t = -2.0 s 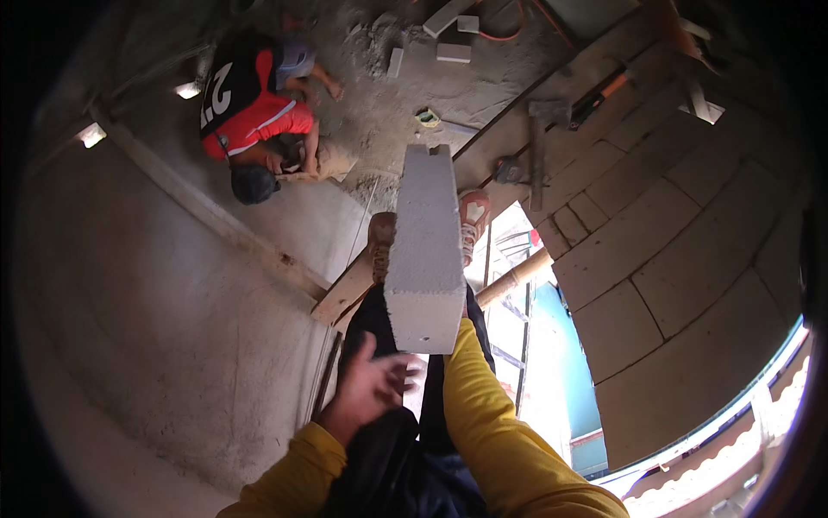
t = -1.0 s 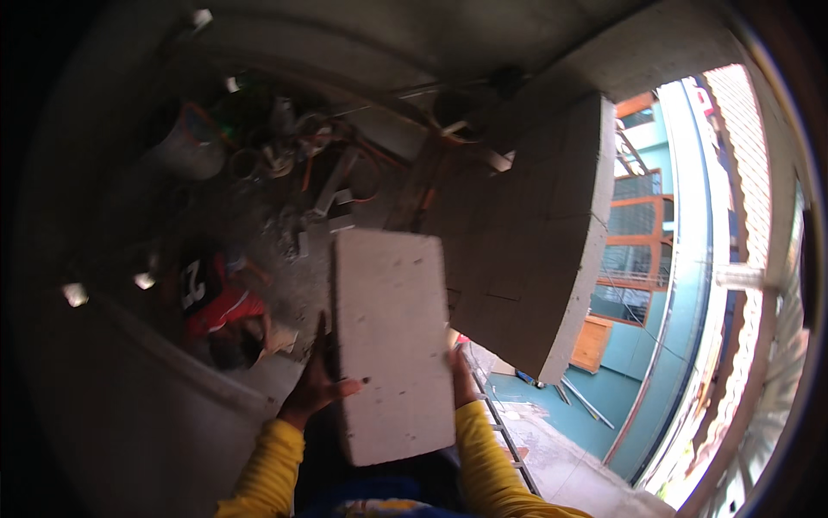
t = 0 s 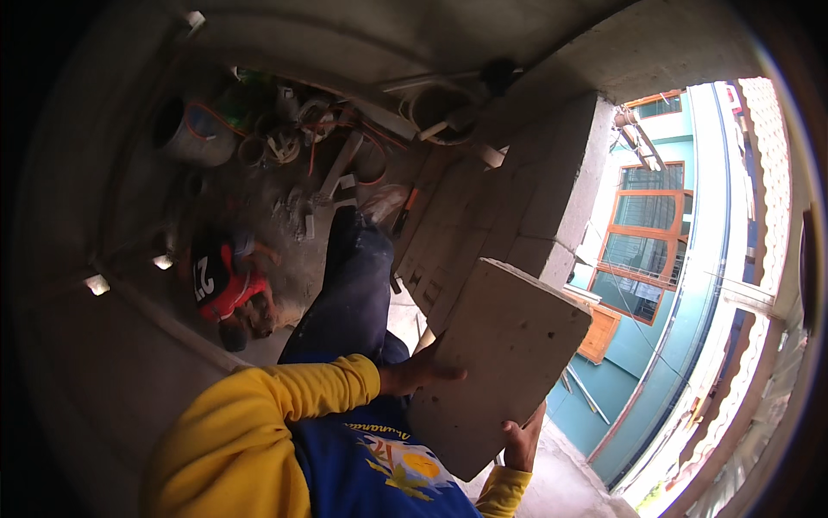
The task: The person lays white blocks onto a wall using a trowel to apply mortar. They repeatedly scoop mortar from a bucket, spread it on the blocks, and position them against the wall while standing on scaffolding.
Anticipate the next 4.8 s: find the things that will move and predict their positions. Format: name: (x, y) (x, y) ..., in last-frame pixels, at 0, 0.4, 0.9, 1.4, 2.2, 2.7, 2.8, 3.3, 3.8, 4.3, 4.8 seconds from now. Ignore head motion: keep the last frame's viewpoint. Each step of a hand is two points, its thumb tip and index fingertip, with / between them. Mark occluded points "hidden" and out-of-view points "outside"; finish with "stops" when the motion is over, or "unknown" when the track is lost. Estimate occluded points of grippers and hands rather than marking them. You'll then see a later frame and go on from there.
white concrete block: (498, 363) (549, 297) (631, 164) (626, 156) (626, 151) (624, 150) (624, 150) (601, 150) (611, 134) stops
left hand: (467, 378)/(467, 341) (525, 297)/(521, 285) (420, 119)/(420, 130) (280, 193)/(271, 199) (305, 186)/(300, 189) (345, 151)/(334, 158) (369, 139)/(355, 148) (402, 216)/(401, 195) (465, 102)/(460, 96) (412, 104)/(398, 96) (456, 106)/(448, 101)
right hand: (507, 424)/(532, 385) (564, 336)/(589, 324) (645, 176)/(664, 189) (637, 157)/(659, 170) (630, 145)/(655, 160) (599, 205)/(610, 213) (572, 210)/(593, 226) (536, 203)/(549, 211) (564, 186)/(590, 204) (574, 185)/(595, 203) (575, 184)/(597, 203)

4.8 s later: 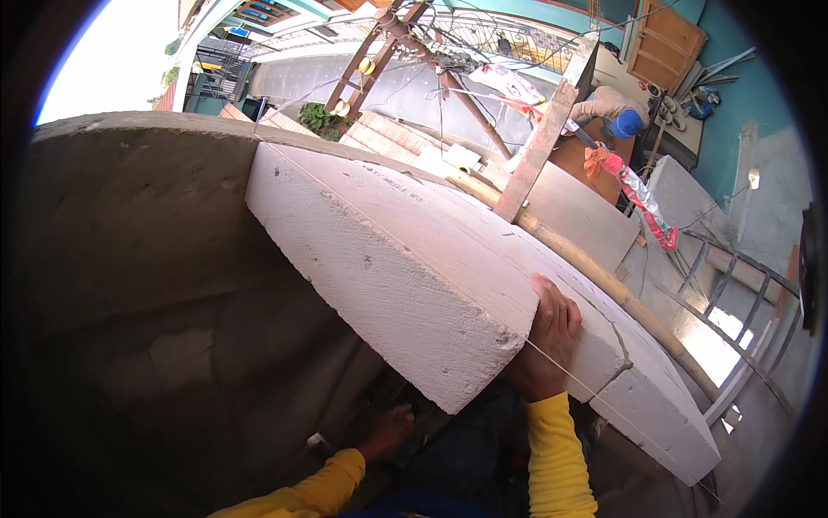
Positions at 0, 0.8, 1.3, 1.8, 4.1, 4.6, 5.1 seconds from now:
white concrete block: (395, 268) (390, 267) (391, 270) (390, 265) (416, 242) (416, 242) (438, 280)
left hand: (410, 418)/(407, 404) (315, 239)/(334, 230) (317, 243)/(334, 233) (322, 245)/(337, 235) (525, 456)/(503, 431) (519, 453)/(499, 428) (518, 453)/(500, 428)
right hand: (504, 320)/(541, 279) (505, 320)/(540, 282) (511, 319)/(541, 283) (512, 315)/(539, 281) (513, 474)/(517, 449) (502, 407)/(575, 359) (510, 363)/(563, 304)

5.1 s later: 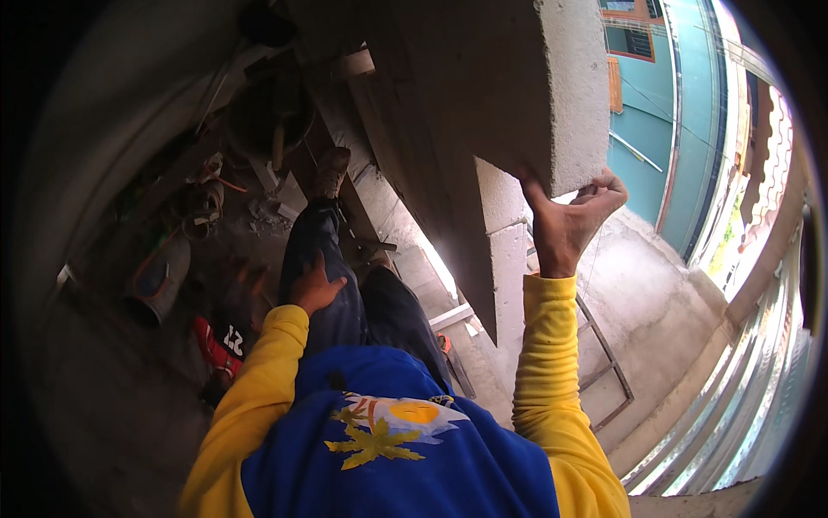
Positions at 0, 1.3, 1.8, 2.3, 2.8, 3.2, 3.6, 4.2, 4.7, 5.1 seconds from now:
white concrete block: (537, 84) (503, 114) (392, 245) (373, 237) (364, 236) (351, 230) stops
wooden-handled trowel: (279, 127) (279, 127) (279, 127) (279, 127) (279, 127) (279, 127) (282, 115) (281, 107) (267, 112) (270, 120)
left hand: (342, 280)/(317, 250) (344, 282)/(319, 251) (342, 292)/(315, 267) (335, 301)/(312, 275) (337, 304)/(314, 278) (340, 302)/(313, 274) (349, 289)/(318, 267) (346, 278)/(314, 261) (345, 281)/(313, 263) (346, 285)/(315, 266)
right hand: (520, 172)/(598, 165) (501, 109)/(600, 46) (386, 269)/(438, 224) (366, 251)/(400, 233) (349, 256)/(387, 246) (362, 244)/(397, 240) (275, 134)/(292, 132) (296, 116)/(311, 109) (284, 122)/(298, 108) (294, 132)/(303, 118)

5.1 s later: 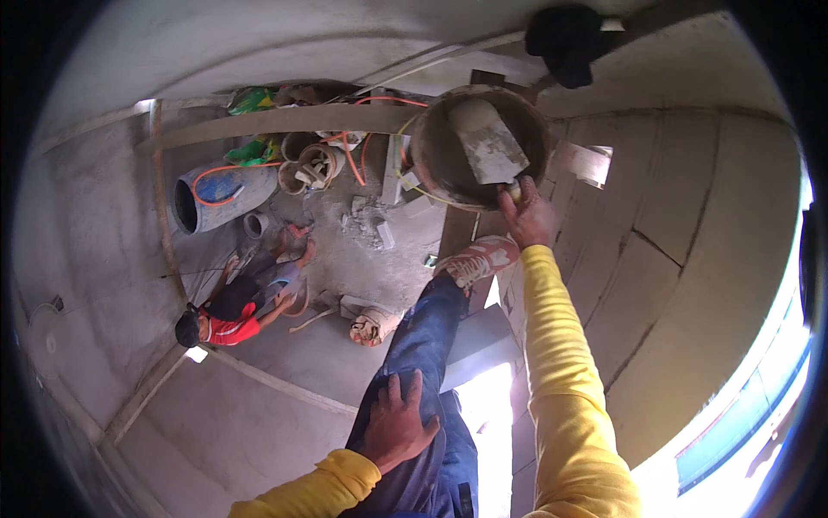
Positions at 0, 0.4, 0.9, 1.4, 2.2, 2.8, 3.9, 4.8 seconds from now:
wooden-handled trowel: (498, 161) (549, 202) hidden hidden hidden hidden hidden hidden
left hand: (436, 421)/(414, 372) (433, 410)/(411, 362) (422, 379)/(410, 329) (419, 366)/(412, 317) (413, 365)/(418, 323) (408, 360)/(415, 320) (414, 374)/(425, 342) (418, 372)/(405, 323)
right hand: (501, 194)/(519, 186) (515, 234)/(535, 221) (772, 171)/(772, 187) unknown

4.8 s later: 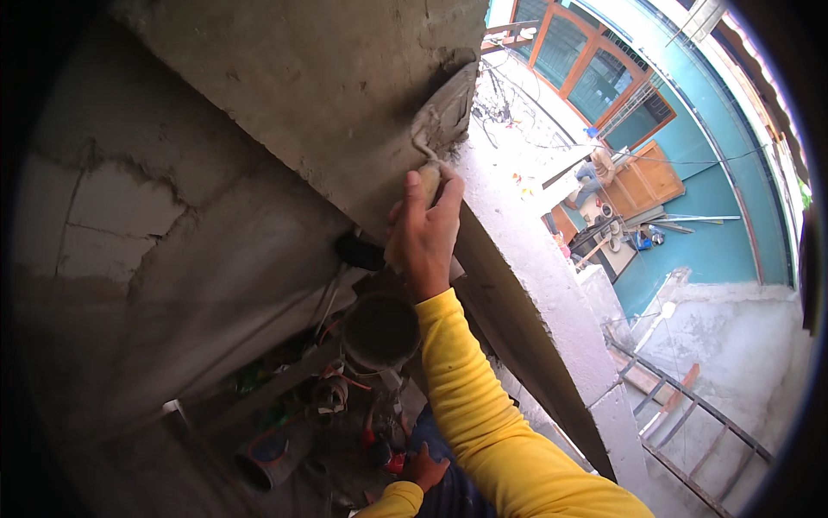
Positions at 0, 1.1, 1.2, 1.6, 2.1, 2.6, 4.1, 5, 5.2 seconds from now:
wooden-handled trowel: (436, 129) (399, 142) (356, 198) (416, 330) (387, 322) (384, 335) (539, 209) (387, 332) (380, 335)
left hand: (447, 461)/(422, 443) (454, 463)/(428, 444) (456, 463)/(428, 444) (463, 467)/(433, 451) stops
right hand: (413, 177)/(428, 168) (366, 196)/(397, 179) (350, 256)/(377, 232) (428, 351)/(430, 337) (389, 335)/(400, 326) (400, 357)/(412, 346) (532, 271)/(544, 247) (387, 343)/(396, 338) (394, 350)/(404, 339)

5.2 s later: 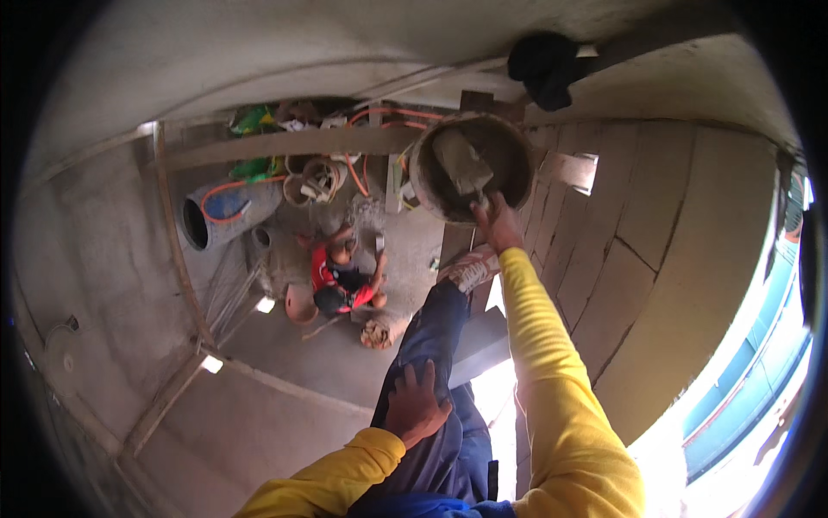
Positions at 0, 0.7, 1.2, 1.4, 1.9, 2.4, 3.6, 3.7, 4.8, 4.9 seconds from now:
wooden-handled trowel: (468, 172) (748, 335) (791, 291) (772, 341) (712, 420) (749, 374) (655, 339) (664, 346) (661, 254) (659, 240)
left hand: (448, 404)/(427, 361) (447, 392)/(430, 351) (444, 387)/(428, 348) (444, 391)/(429, 350) (444, 394)/(430, 354) (443, 394)/(428, 354) (435, 396)/(422, 354) (434, 395)/(421, 354) (444, 397)/(426, 354) (442, 395)/(425, 355)
right hand: (473, 204)/(489, 200) (695, 399)/(707, 375) (760, 357)/(769, 343) (736, 410)/(747, 391) (645, 468)/(676, 459) (700, 428)/(729, 411) (593, 358)/(619, 365) (604, 363)/(627, 367) (640, 271)/(620, 256) (619, 264)/(610, 252)

